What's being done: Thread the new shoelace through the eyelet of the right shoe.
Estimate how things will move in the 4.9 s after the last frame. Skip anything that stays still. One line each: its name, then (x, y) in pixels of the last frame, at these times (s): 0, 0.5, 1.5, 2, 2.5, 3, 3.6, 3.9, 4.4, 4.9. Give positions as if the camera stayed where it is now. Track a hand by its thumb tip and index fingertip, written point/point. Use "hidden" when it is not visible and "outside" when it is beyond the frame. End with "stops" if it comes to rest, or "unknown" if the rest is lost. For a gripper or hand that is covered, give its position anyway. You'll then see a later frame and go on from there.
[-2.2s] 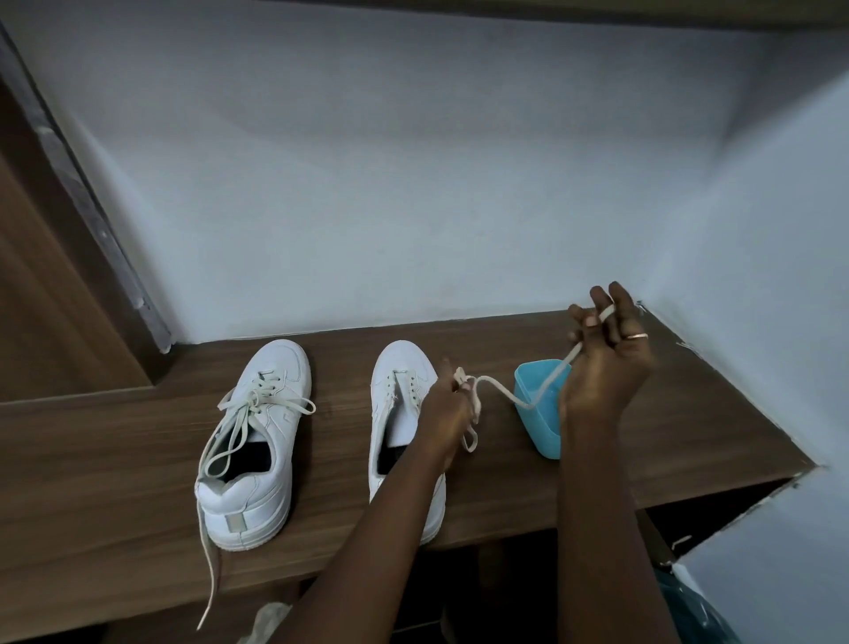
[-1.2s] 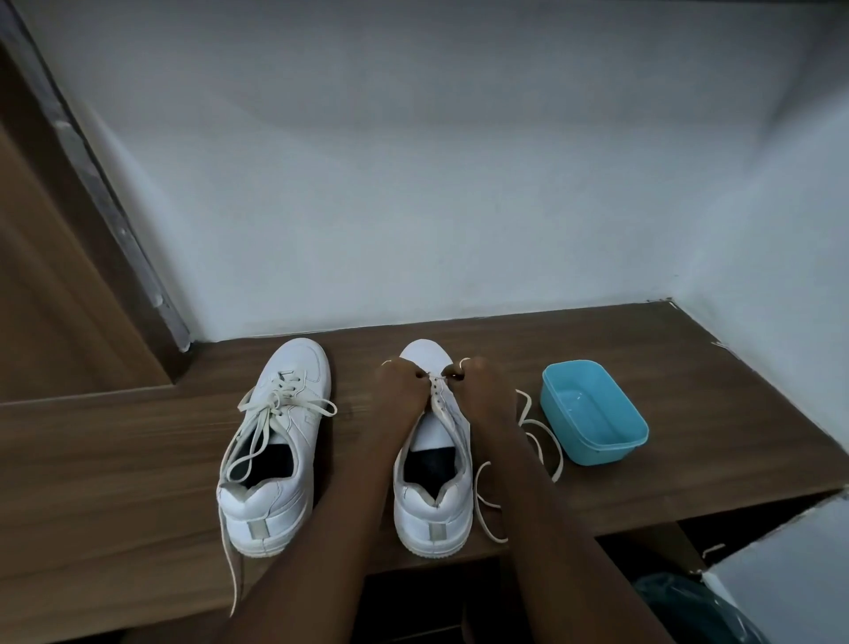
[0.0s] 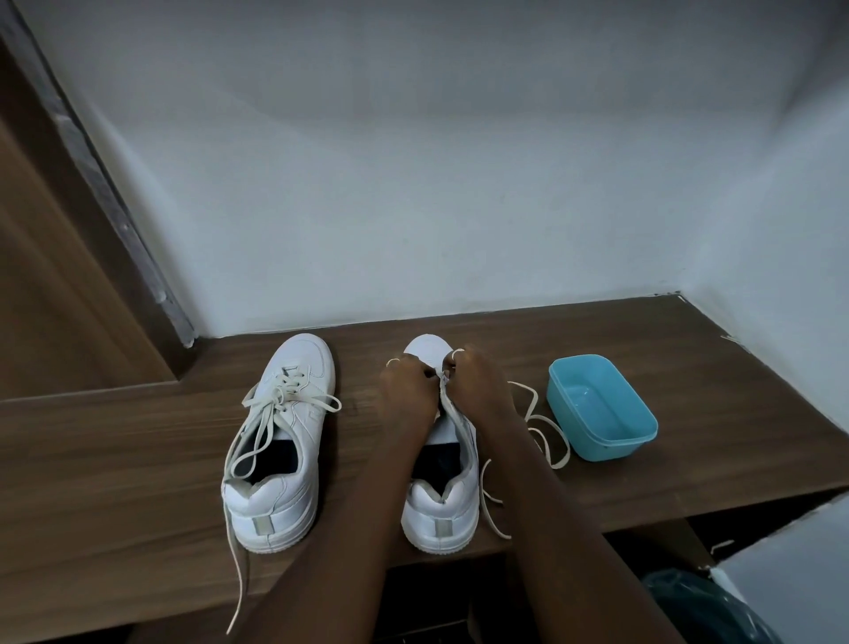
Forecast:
off-white shoelace: (537, 429) (539, 429) (467, 379) (529, 437) (512, 432) (512, 433) (512, 433) (501, 393) (423, 375) (452, 376)
left hand: (427, 376)/(431, 385) (421, 372)/(417, 360) (433, 380)/(412, 395) (403, 369)/(395, 385) (404, 371)/(394, 386) (404, 371)/(397, 386) (410, 364)/(412, 380) (396, 386)/(402, 371) (320, 320)/(328, 311) (383, 331)/(384, 334)
right hand: (456, 369)/(449, 372) (457, 371)/(445, 373) (444, 319)/(436, 314) (445, 349)/(431, 357) (438, 365)/(435, 373) (439, 366)/(436, 368) (425, 377)/(414, 377) (446, 369)/(425, 363) (425, 387)/(453, 385) (422, 385)/(445, 399)

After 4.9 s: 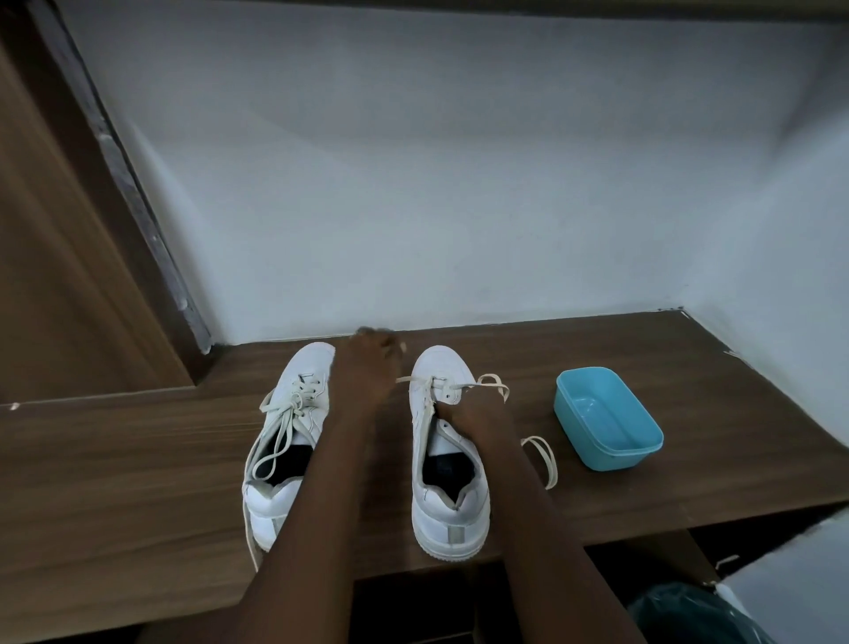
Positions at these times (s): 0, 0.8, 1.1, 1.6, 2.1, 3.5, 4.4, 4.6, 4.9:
white sneaker: (448, 451) (450, 451) (450, 451) (437, 357) stops
off-white shoelace: (464, 385) (441, 383) (438, 382) (439, 375) (464, 339) (485, 82) (466, 63) (470, 75) (466, 71)
left hand: (398, 340)/(398, 343) (358, 283)/(376, 282) (329, 215)/(350, 208) (388, 196)/(419, 193) (383, 5)/(410, 38) outside outside outside outside
right hand: (434, 394)/(456, 408) (442, 399)/(462, 406) (433, 400)/(485, 388) (475, 343)/(469, 346) (498, 195)/(492, 178) outside outside outside outside

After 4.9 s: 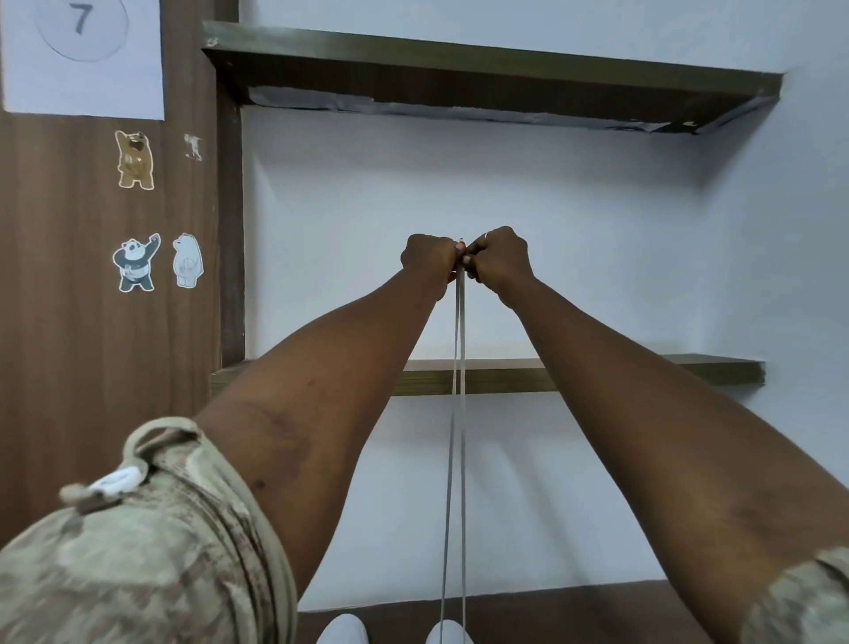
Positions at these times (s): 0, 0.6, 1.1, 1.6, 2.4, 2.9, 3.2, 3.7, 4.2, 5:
white sneaker: (450, 633) (450, 633) (450, 633) (450, 633) outside outside outside outside outside outside
off-white shoelace: (459, 451) (460, 450) (460, 508) outside outside outside outside outside outside outside
left hand: (459, 257)/(459, 256) (468, 255)/(466, 252) (427, 282)/(440, 279) (453, 400)/(453, 402) outside outside outside outside/(399, 642) outside outside
right hand: (474, 265)/(465, 267) (480, 265)/(473, 266) (484, 301)/(489, 301) (567, 355)/(553, 342) outside outside outside outside outside outside

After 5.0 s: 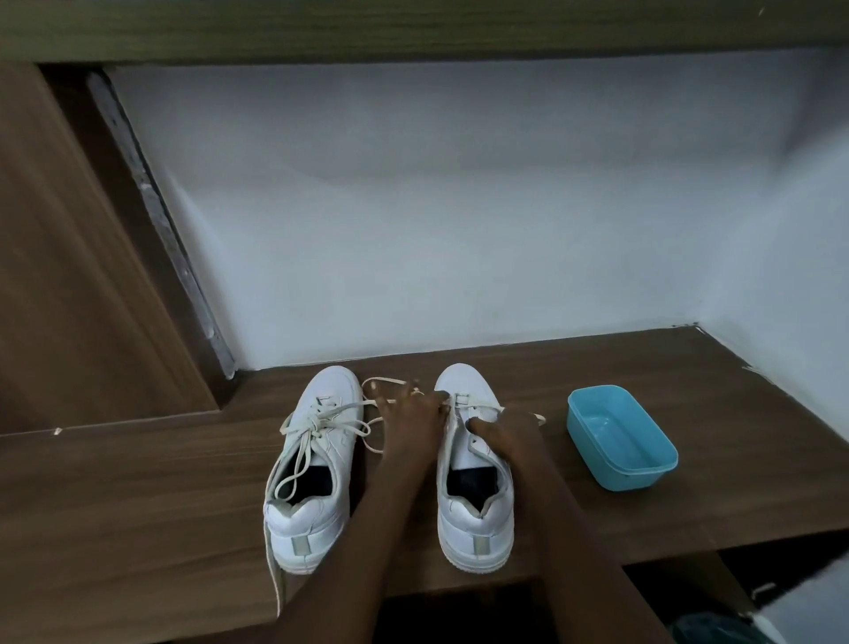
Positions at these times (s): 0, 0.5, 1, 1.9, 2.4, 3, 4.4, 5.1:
white sneaker: (474, 466) (498, 460) (500, 460) (500, 461) (493, 459) (483, 458) (495, 458) (495, 458)
off-white shoelace: (454, 404) (448, 400) (438, 407) (431, 405) (393, 407) (410, 398) (490, 358) (416, 383)
left hand: (441, 402)/(446, 397) (407, 388)/(408, 389) (375, 374)/(374, 374) (391, 406)/(393, 409) (445, 400)/(446, 413) (450, 412)/(459, 424) (506, 358)/(507, 343) (367, 345)/(369, 332)
right hand: (473, 415)/(495, 414) (490, 415)/(512, 415) (482, 416)/(506, 420) (491, 413)/(516, 416) (481, 374)/(474, 375) (462, 383)/(458, 388) (479, 331)/(491, 317) (550, 319)/(563, 309)

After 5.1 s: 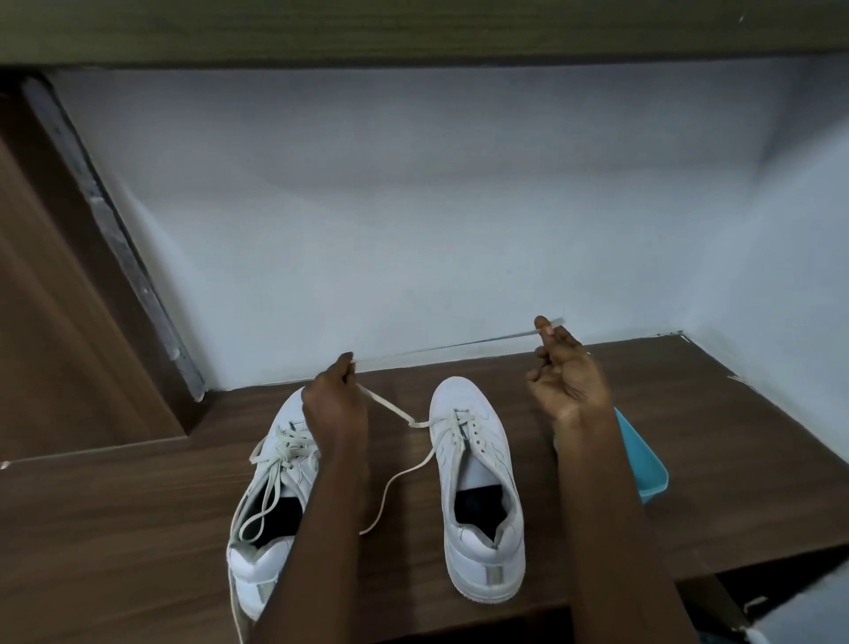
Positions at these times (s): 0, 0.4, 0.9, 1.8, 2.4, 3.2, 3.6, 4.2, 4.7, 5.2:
white sneaker: (478, 486) (478, 486) (478, 486) (478, 486) (478, 487) (476, 505) stops
off-white shoelace: (393, 406) (379, 417) (448, 410) (431, 432) (439, 444) (469, 433) stops
left hand: (341, 365)/(344, 351) (321, 376)/(321, 356) (439, 368)/(461, 378) (453, 375)/(454, 394) (455, 401)/(456, 422) (453, 433)/(444, 449) (456, 430)/(445, 448) (463, 430)/(465, 447) (464, 429)/(458, 449) (444, 422)/(457, 426)
right hand: (533, 335)/(546, 325) (568, 331)/(577, 329) (438, 372)/(444, 356) (463, 391)/(453, 379) (457, 438)/(471, 448) (501, 470)/(474, 441) (500, 471)/(470, 449) (474, 424)/(483, 455) (482, 438)/(484, 439) (550, 416)/(545, 401)

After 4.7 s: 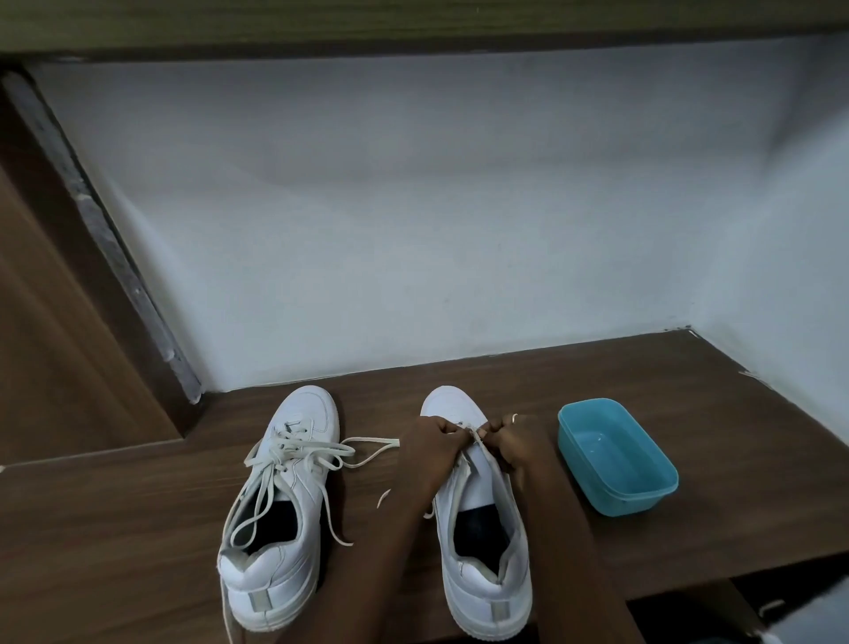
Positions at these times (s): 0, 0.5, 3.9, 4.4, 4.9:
white sneaker: (478, 507) (476, 508) (448, 497) stops
off-white shoelace: (474, 433) (474, 430) hidden (445, 423) (473, 435)
left hand: (464, 429)/(458, 450) (443, 423)/(457, 426) (428, 425)/(420, 442) stops
right hand: (483, 438)/(485, 440) (553, 415)/(548, 400) unknown

